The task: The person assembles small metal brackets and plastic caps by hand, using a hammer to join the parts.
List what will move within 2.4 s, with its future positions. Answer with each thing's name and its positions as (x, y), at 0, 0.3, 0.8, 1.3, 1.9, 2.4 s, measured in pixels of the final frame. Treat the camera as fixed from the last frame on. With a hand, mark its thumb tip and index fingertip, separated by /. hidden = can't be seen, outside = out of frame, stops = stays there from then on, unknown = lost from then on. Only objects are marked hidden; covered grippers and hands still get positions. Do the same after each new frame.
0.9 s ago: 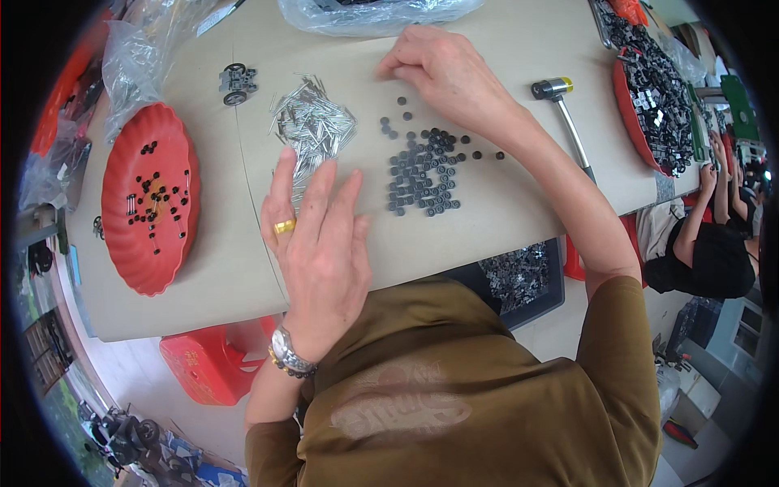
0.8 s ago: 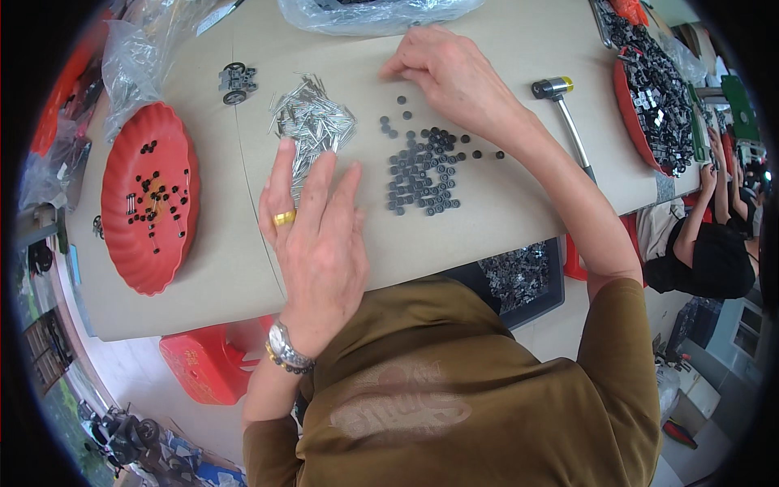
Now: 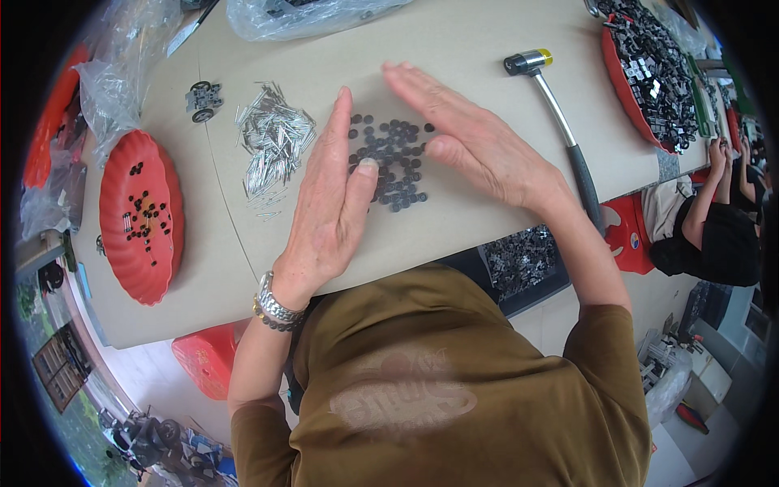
pile of small black plastic caps: (392, 161) (391, 161) (402, 162) (392, 146) (393, 133) (389, 127)
left hand: (371, 171)/(341, 96) (408, 217)/(363, 111) (411, 197)/(404, 113) (444, 202)/(460, 142) (434, 169)/(461, 116) (440, 165)/(455, 109)
right hand: (412, 179)/(388, 81) (425, 231)/(442, 102) (414, 221)/(431, 107) (446, 202)/(485, 116) (456, 190)/(486, 113) (419, 209)/(421, 72)

